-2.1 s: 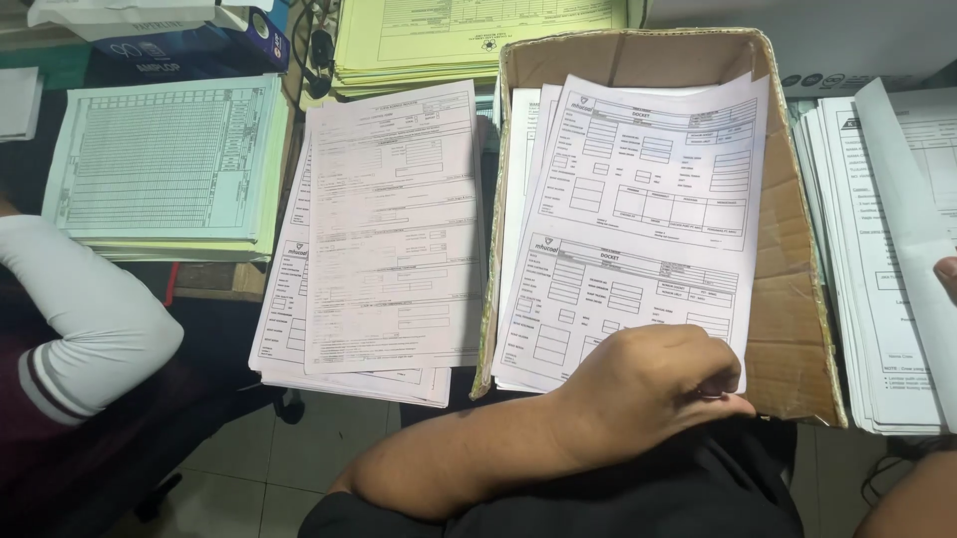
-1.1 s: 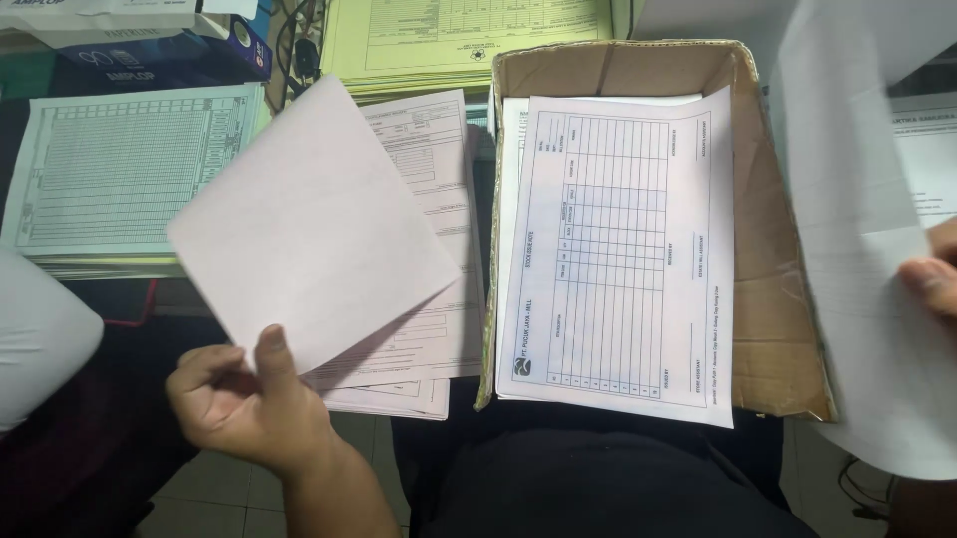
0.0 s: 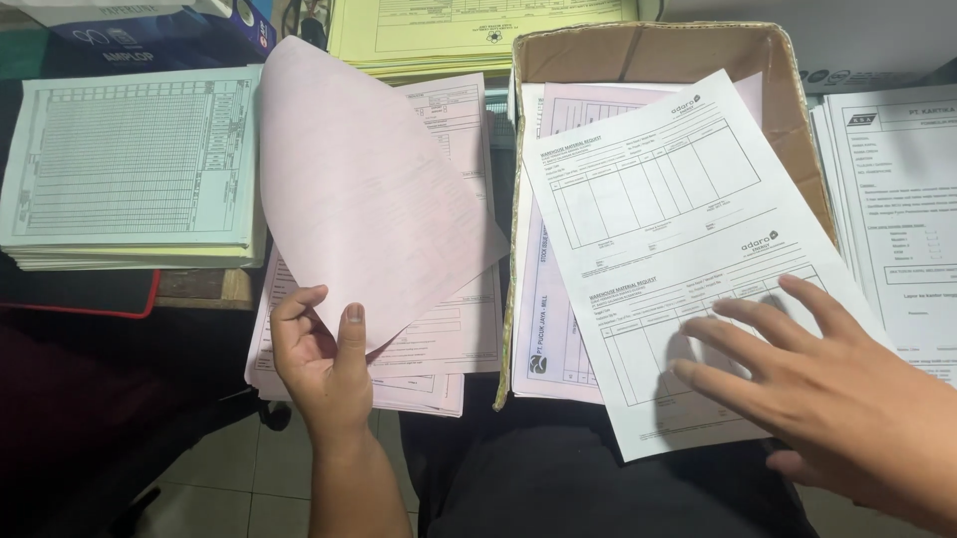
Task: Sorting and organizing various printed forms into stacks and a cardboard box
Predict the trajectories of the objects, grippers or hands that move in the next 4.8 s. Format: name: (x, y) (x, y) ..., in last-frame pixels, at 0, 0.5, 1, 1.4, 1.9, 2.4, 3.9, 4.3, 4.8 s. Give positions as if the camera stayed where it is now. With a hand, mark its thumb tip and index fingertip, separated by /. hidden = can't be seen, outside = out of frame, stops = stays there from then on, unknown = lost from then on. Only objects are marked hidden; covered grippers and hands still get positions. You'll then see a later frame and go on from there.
white Adaro material request form: (703, 262) (670, 230) (634, 229) (643, 233) (666, 279) (668, 285) (656, 263) (653, 252) (649, 249)
left hand: (352, 307)/(324, 294) (358, 301)/(335, 288) (364, 300)/(342, 289) (366, 299)/(346, 288) (369, 300)/(352, 290) (373, 300)/(356, 291) stops
right hand: (780, 463)/(681, 366) (731, 397)/(716, 365) (622, 417)/(622, 388) (657, 397)/(660, 394) (685, 437)/(703, 445) (697, 450)/(717, 449) (691, 417)/(693, 424) (655, 425)/(685, 416) (670, 428)/(629, 386)

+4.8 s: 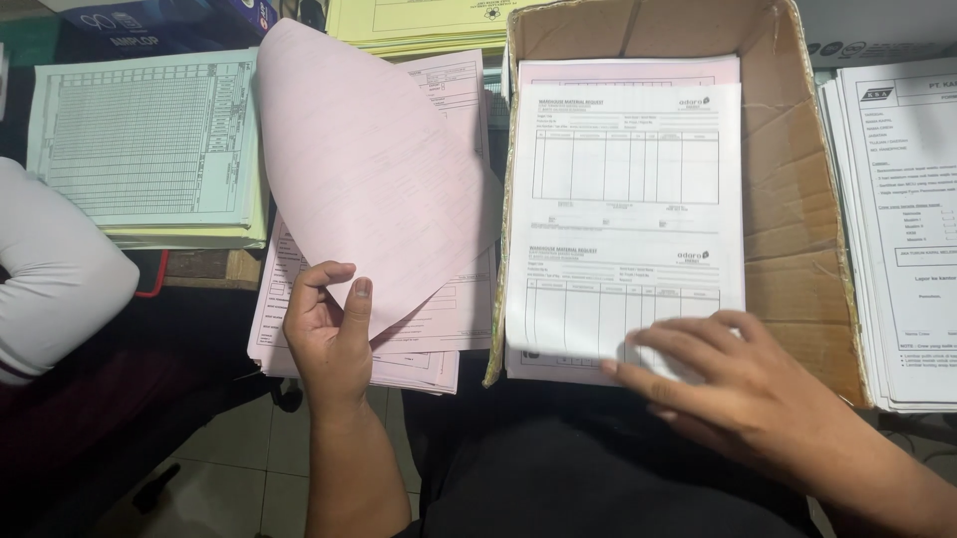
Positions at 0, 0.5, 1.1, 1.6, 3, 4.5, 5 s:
pink docket form: (374, 175) (370, 174) (373, 173) (464, 241) (679, 239) (657, 235) (657, 235)
left hand: (361, 279)/(351, 273) (356, 281)/(338, 267) (349, 286)/(316, 267) (603, 399)/(614, 394) (648, 400)/(718, 363) (670, 426)/(683, 347) (752, 489)/(768, 339)
right hand: (655, 408)/(612, 365) (639, 411)/(608, 316) (641, 425)/(608, 366) (816, 446)/(814, 416) outside unknown

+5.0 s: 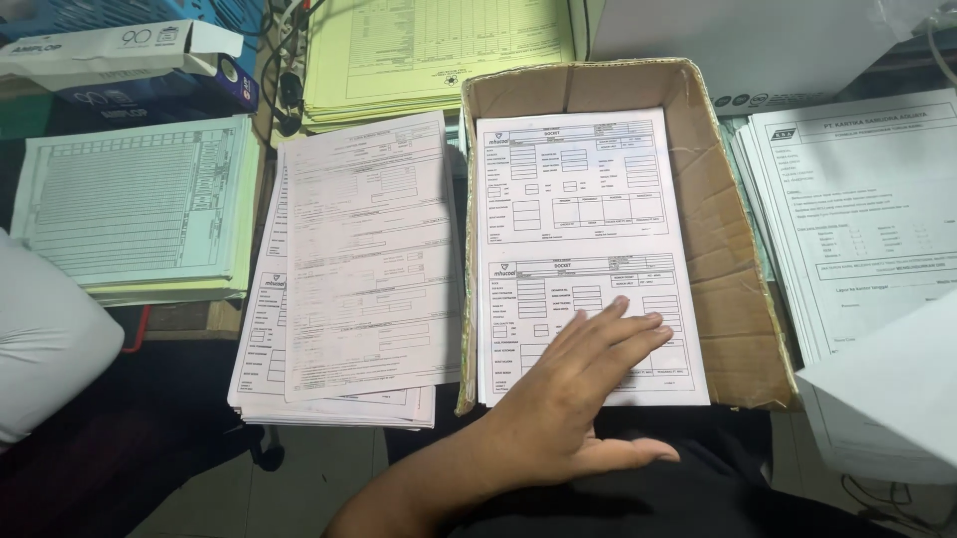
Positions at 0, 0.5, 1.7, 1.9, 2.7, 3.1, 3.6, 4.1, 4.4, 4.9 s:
white PT Kartika Samudra form: hidden (684, 232) (584, 253) stops
white PT Kartika Samudra form: (864, 224) (864, 224) (864, 224) (864, 224) (864, 224) (864, 224) (864, 224) (864, 224) (864, 224) (832, 216)
left hand: (667, 462)/(666, 332) (591, 509)/(480, 361) (608, 404)/(618, 331) (621, 451)/(623, 396) (467, 351)/(442, 284) (429, 320)/(412, 289) stops

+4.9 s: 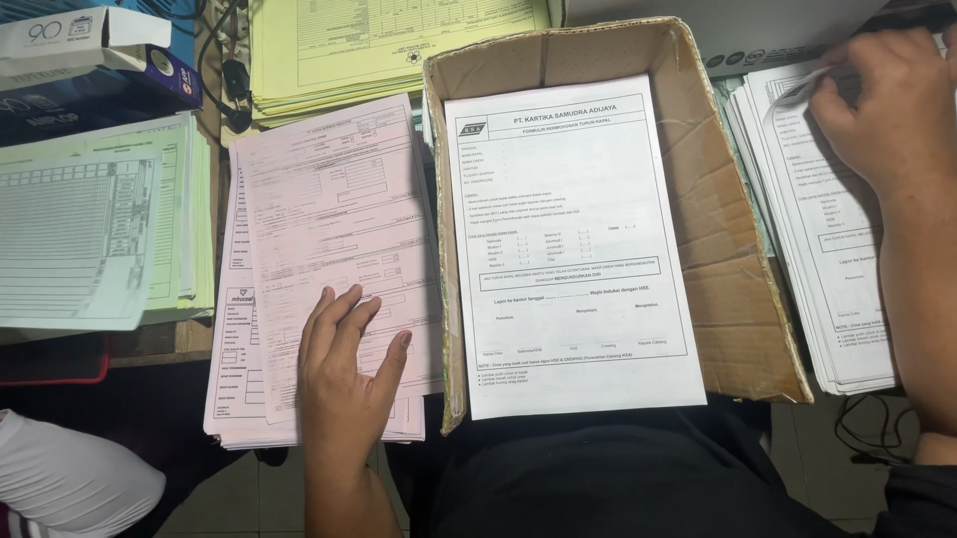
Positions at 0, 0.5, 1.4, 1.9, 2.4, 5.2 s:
white PT Kartika Samudra form: (855, 217) (859, 219) (847, 218) (836, 214) (829, 211) (669, 244)
pink form with text sections: (341, 257) (341, 257) (340, 254) (354, 274) (331, 263) (466, 137)
left hand: (402, 335)/(379, 305) (403, 334)/(380, 304) (435, 397)/(410, 349) (420, 438)/(420, 373) (364, 375)/(355, 365) (553, 306)/(580, 327)

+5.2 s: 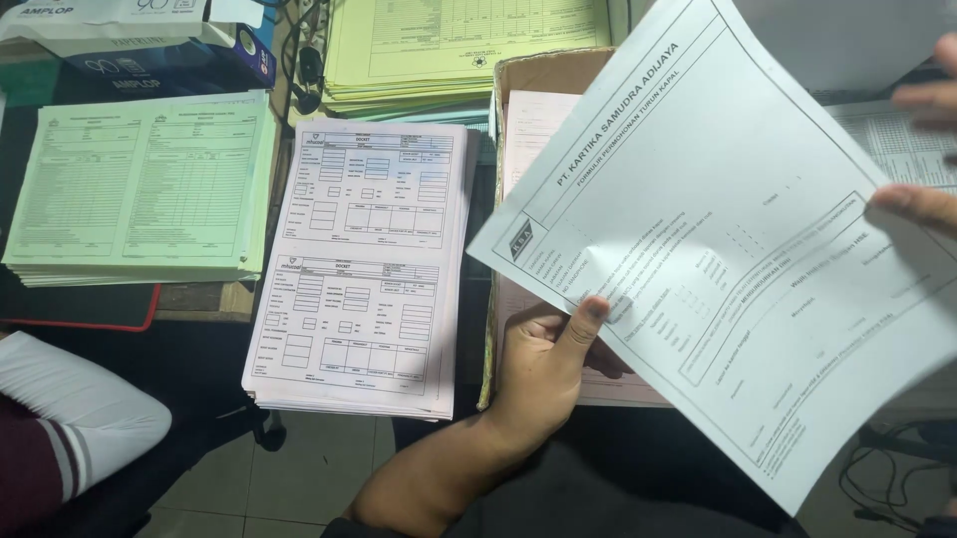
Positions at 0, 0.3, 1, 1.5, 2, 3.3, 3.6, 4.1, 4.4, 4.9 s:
white PT Kartika Samudra form: (725, 254) (720, 278) (728, 259) (712, 244) (654, 254) (614, 249) stops
open cardboard box: (658, 232) (658, 232) (658, 232) (658, 232) (658, 232) (630, 229) (629, 229) (633, 224) (644, 227) (644, 227)
left hand: (604, 302)/(624, 328) (580, 283)/(608, 265) (606, 423)/(622, 368) (629, 442)/(625, 373) (542, 439)/(545, 419) (523, 412)/(493, 297) (580, 421)/(481, 312) (561, 404)/(462, 319) (497, 418)/(433, 342) (445, 336)/(420, 294)

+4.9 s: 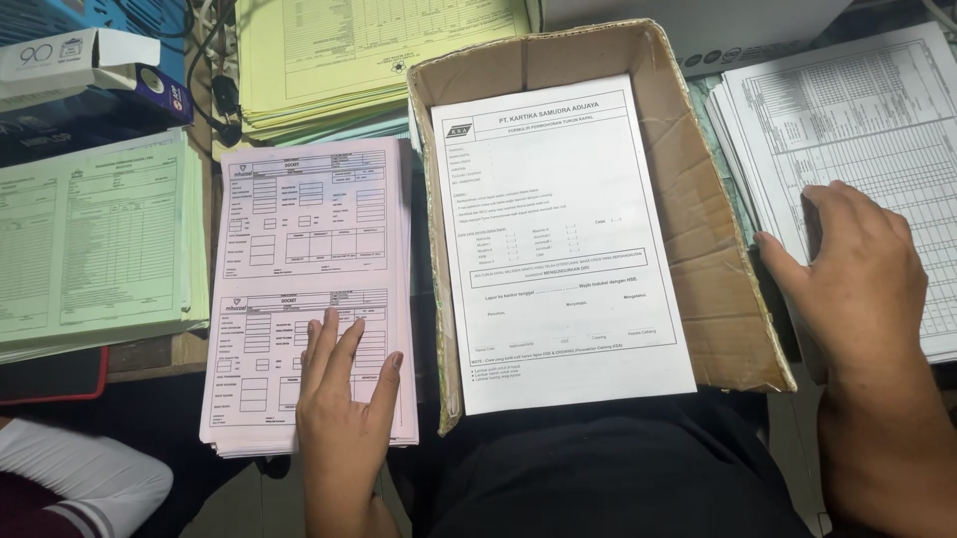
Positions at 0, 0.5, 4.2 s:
pink docket form: (311, 287) (311, 287) (544, 263)
left hand: (395, 361)/(364, 321) (401, 364)/(365, 321) (608, 407)/(616, 444)
right hand: (767, 242)/(810, 195) (774, 241)/(806, 218) unknown

